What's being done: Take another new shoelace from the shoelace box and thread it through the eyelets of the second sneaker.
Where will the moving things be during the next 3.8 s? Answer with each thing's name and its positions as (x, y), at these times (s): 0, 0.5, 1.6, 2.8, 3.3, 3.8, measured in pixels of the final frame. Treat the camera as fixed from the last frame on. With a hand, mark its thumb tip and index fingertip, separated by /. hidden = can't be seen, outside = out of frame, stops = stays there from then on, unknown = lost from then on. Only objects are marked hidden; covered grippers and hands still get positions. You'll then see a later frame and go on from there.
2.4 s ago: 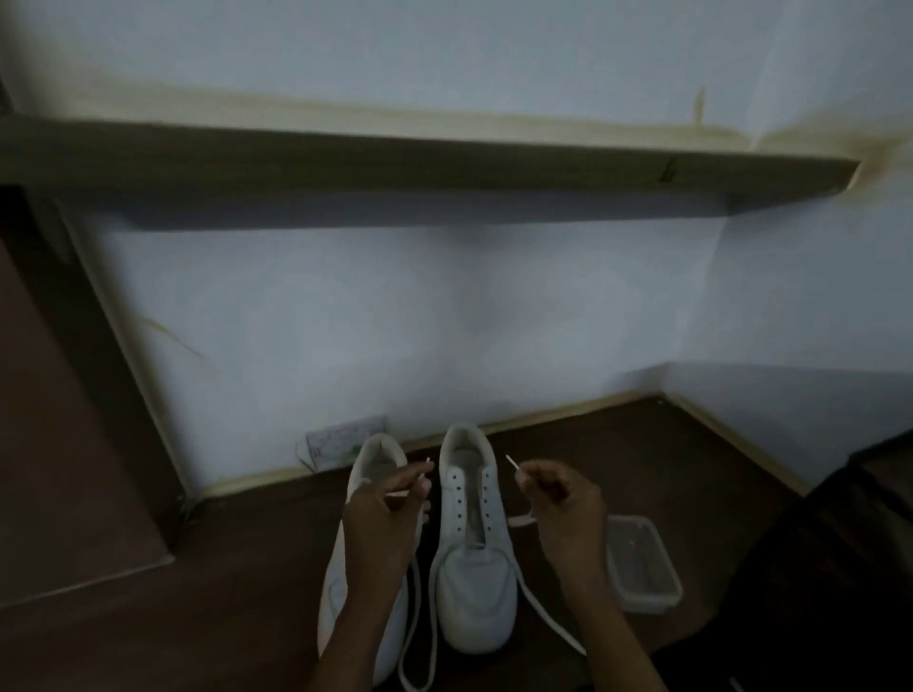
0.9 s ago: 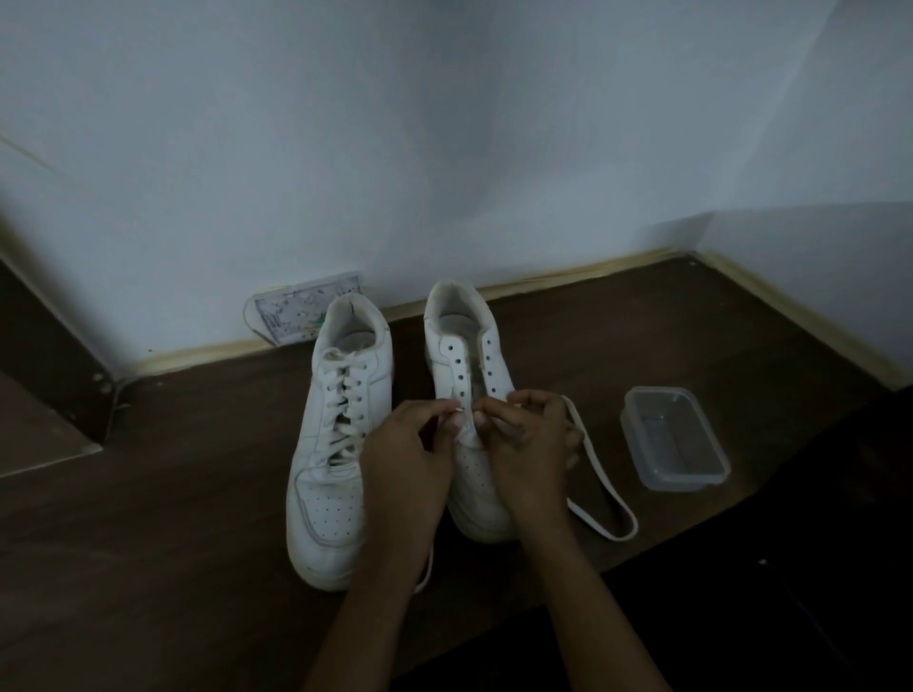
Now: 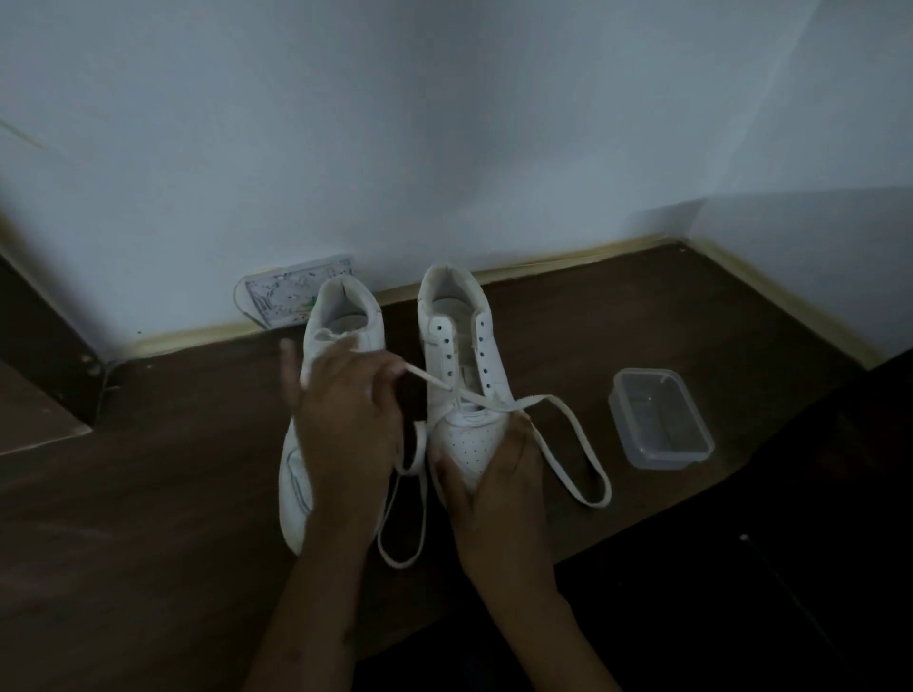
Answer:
white shoelace: (492, 404) (499, 405) (470, 398) (425, 380) stops
left hand: (384, 362)/(396, 366) (421, 375)/(429, 384) (416, 375)/(428, 380) (368, 359)/(372, 362) (414, 460)/(417, 443) (360, 395)/(388, 394)
right hand: (437, 452)/(514, 403) (435, 451)/(514, 402) (437, 449)/(507, 400) (439, 446)/(512, 394) (495, 411)/(493, 403) (451, 448)/(447, 437)

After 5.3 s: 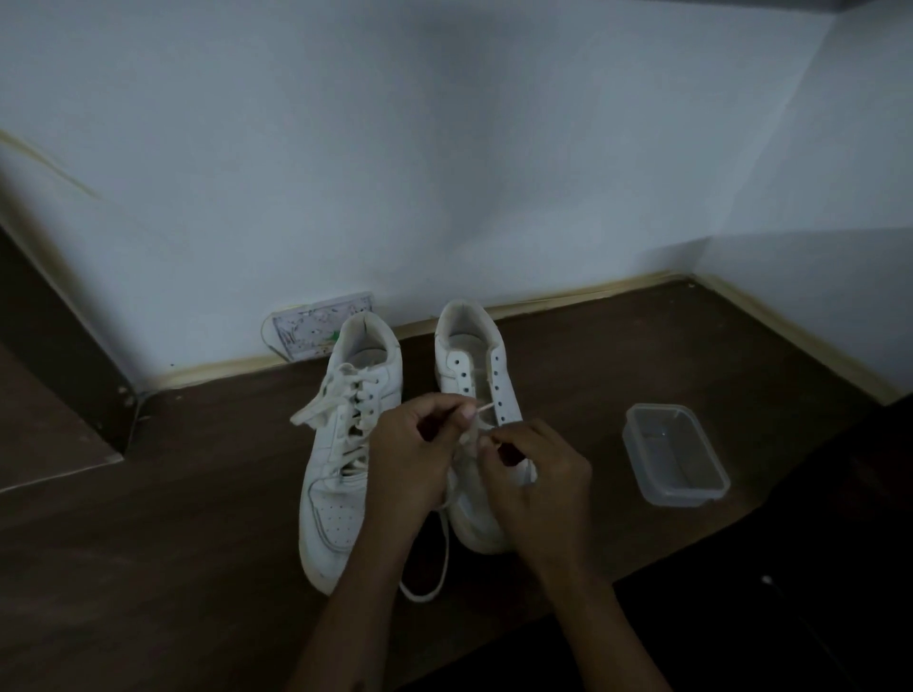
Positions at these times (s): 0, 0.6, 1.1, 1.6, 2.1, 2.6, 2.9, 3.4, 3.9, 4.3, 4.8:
white shoelace: (454, 478) (488, 430) (494, 433) (479, 446) (479, 444) (484, 437) (474, 446) (480, 441) stops
left hand: (469, 405)/(474, 395) (482, 419)/(482, 413) (483, 432)/(489, 427) (440, 419)/(451, 415) (438, 420)/(446, 424) (433, 417)/(439, 423) (445, 423)/(448, 424) (444, 425)/(448, 427) (440, 430)/(449, 428) (434, 429)/(445, 426) (486, 441)/(485, 455)
right hand: (484, 438)/(483, 437) (513, 420)/(509, 435) (509, 428)/(505, 417) (597, 407)/(597, 400) (603, 423)/(598, 406) (589, 419)/(583, 402) (516, 431)/(509, 405) (519, 426)/(515, 407) (539, 420)/(542, 400) (570, 415)/(569, 410) (514, 444)/(503, 440)

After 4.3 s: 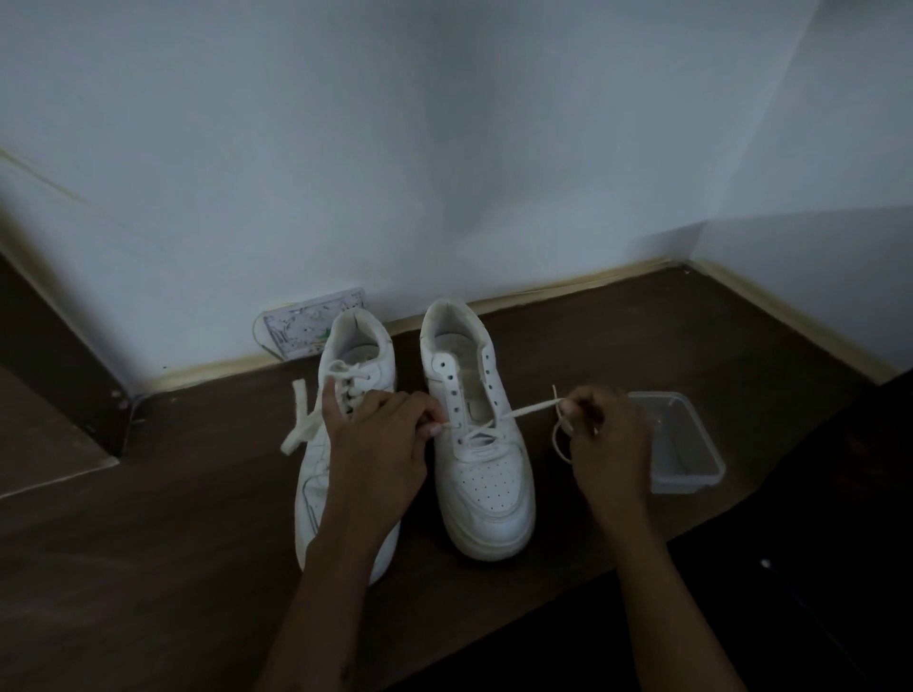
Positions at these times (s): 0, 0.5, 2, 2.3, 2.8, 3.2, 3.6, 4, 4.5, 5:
white shoelace: (482, 425) (478, 432) (497, 426) (472, 403) (468, 411) (463, 416) (498, 428) (485, 421) (478, 424) (478, 425)
left hand: (428, 423)/(438, 420) (477, 434)/(477, 448) (488, 414)/(498, 404) (399, 397)/(400, 386) (400, 386)/(409, 382) (376, 395)/(381, 391) (505, 420)/(512, 405) (485, 408)/(491, 401) (465, 411)/(462, 403) (467, 413)/(468, 414)
right hand: (564, 406)/(563, 400) (506, 437)/(496, 432) (513, 430)/(494, 436) (553, 414)/(529, 423) (535, 431)/(517, 426) (541, 427)/(531, 419) (503, 427)/(507, 411) (493, 409)/(495, 383) (485, 411)/(489, 410) (487, 416)/(483, 425)

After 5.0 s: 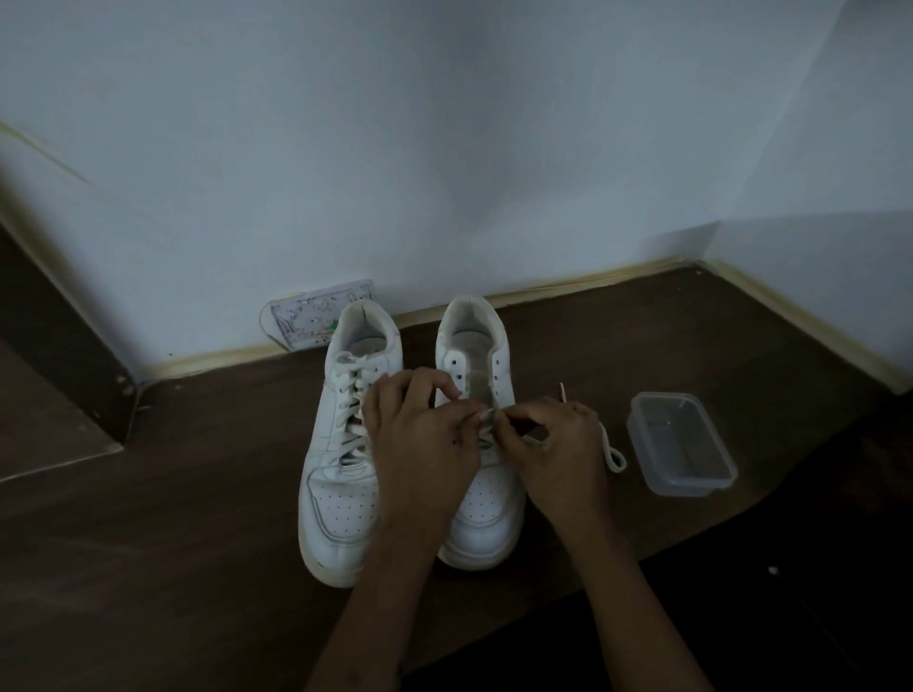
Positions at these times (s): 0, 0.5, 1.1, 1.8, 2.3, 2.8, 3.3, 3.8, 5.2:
white shoelace: (486, 421) (491, 427) (493, 419) (480, 414) (509, 407) (553, 402) (522, 406) (510, 425) (556, 435)
left hand: (476, 408)/(476, 410) (489, 413)/(487, 413) (462, 437)/(466, 427) (509, 513)/(509, 479) (511, 514)/(513, 479) (514, 514)/(513, 477) (512, 514)/(512, 478) (513, 514)/(511, 478) (536, 453)/(542, 407)
right hand: (496, 412)/(492, 421) (505, 412)/(499, 410) (541, 401)/(538, 382) (519, 413)/(511, 388) (583, 392)/(583, 366) (635, 391)/(636, 379) (571, 396)/(565, 384) (523, 414)/(514, 406) (574, 415)/(560, 360)

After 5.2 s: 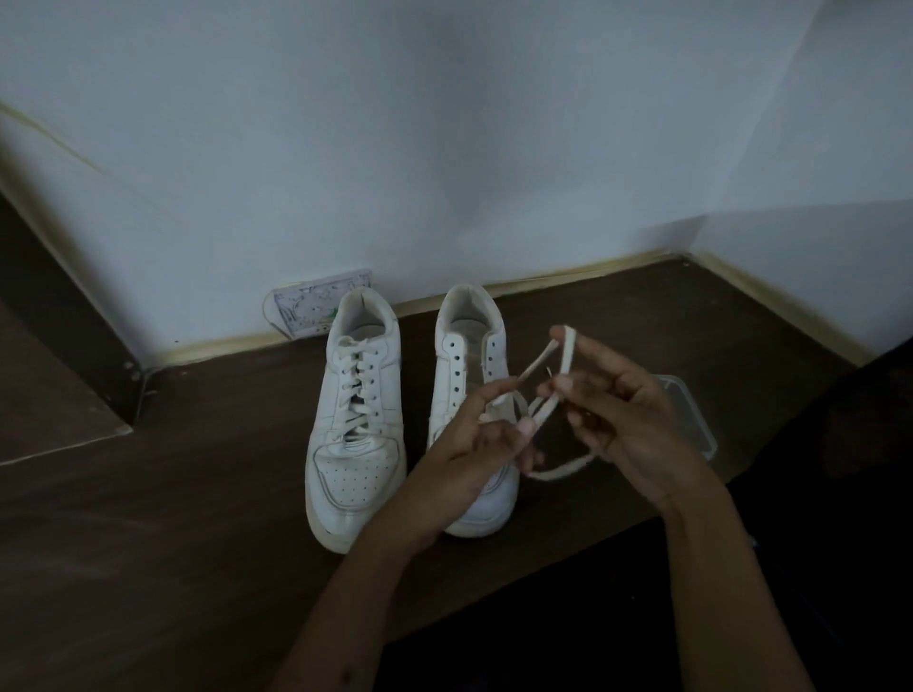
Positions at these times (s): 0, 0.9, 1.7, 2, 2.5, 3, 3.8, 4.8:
white shoelace: (546, 407) (496, 391) (486, 398) (488, 401) (481, 399) (483, 404) (498, 393) (480, 394)
left hand: (527, 421)/(533, 382) (436, 404)/(447, 392) (448, 383)/(477, 358) (442, 396)/(468, 362) (444, 395)/(458, 362) (445, 395)/(458, 349) (391, 364)/(380, 342) (350, 366)/(357, 365)
right hand: (562, 387)/(550, 338) (543, 387)/(535, 374) (509, 394)/(499, 382) (503, 400)/(494, 386) (486, 394)/(473, 383) (482, 387)/(491, 366) (445, 439)/(515, 389) (443, 439)/(511, 388)

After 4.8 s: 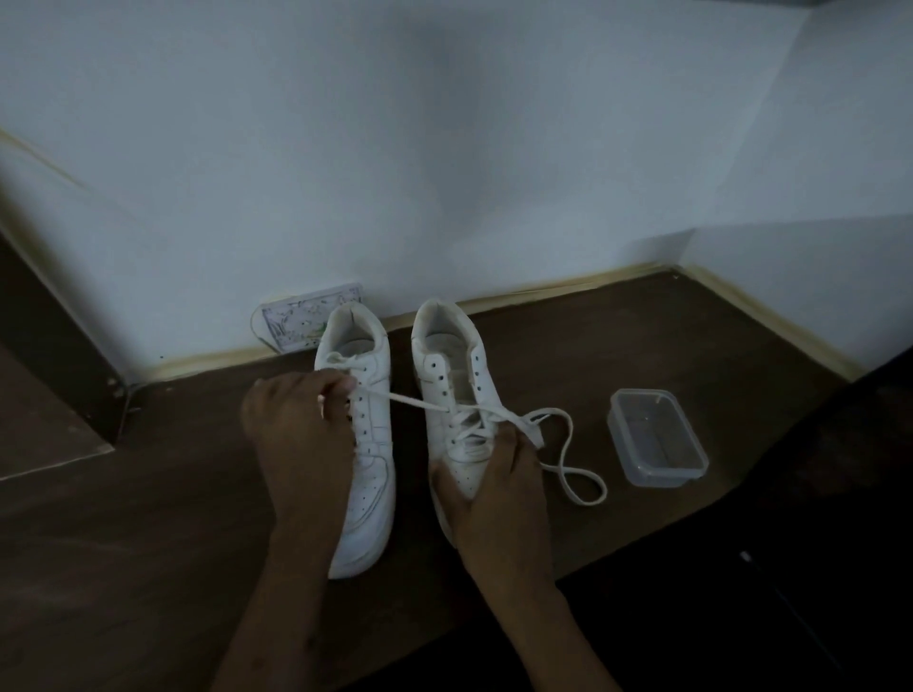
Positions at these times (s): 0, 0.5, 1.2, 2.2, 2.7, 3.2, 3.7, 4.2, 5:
left hand: (338, 384)/(345, 382) (379, 388)/(396, 398) (379, 378)/(376, 367) (394, 389)/(401, 397) (382, 390)/(382, 390) (390, 402)/(402, 397) (435, 399)/(454, 375) (436, 403)/(448, 370) (434, 400)/(437, 395)
right hand: (432, 458)/(502, 405) (431, 461)/(500, 408) (432, 460)/(497, 406) (435, 458)/(501, 412) (551, 423)/(537, 408) (555, 420)/(549, 406) (481, 393)/(474, 385) (462, 396)/(456, 391) (428, 470)/(503, 432)

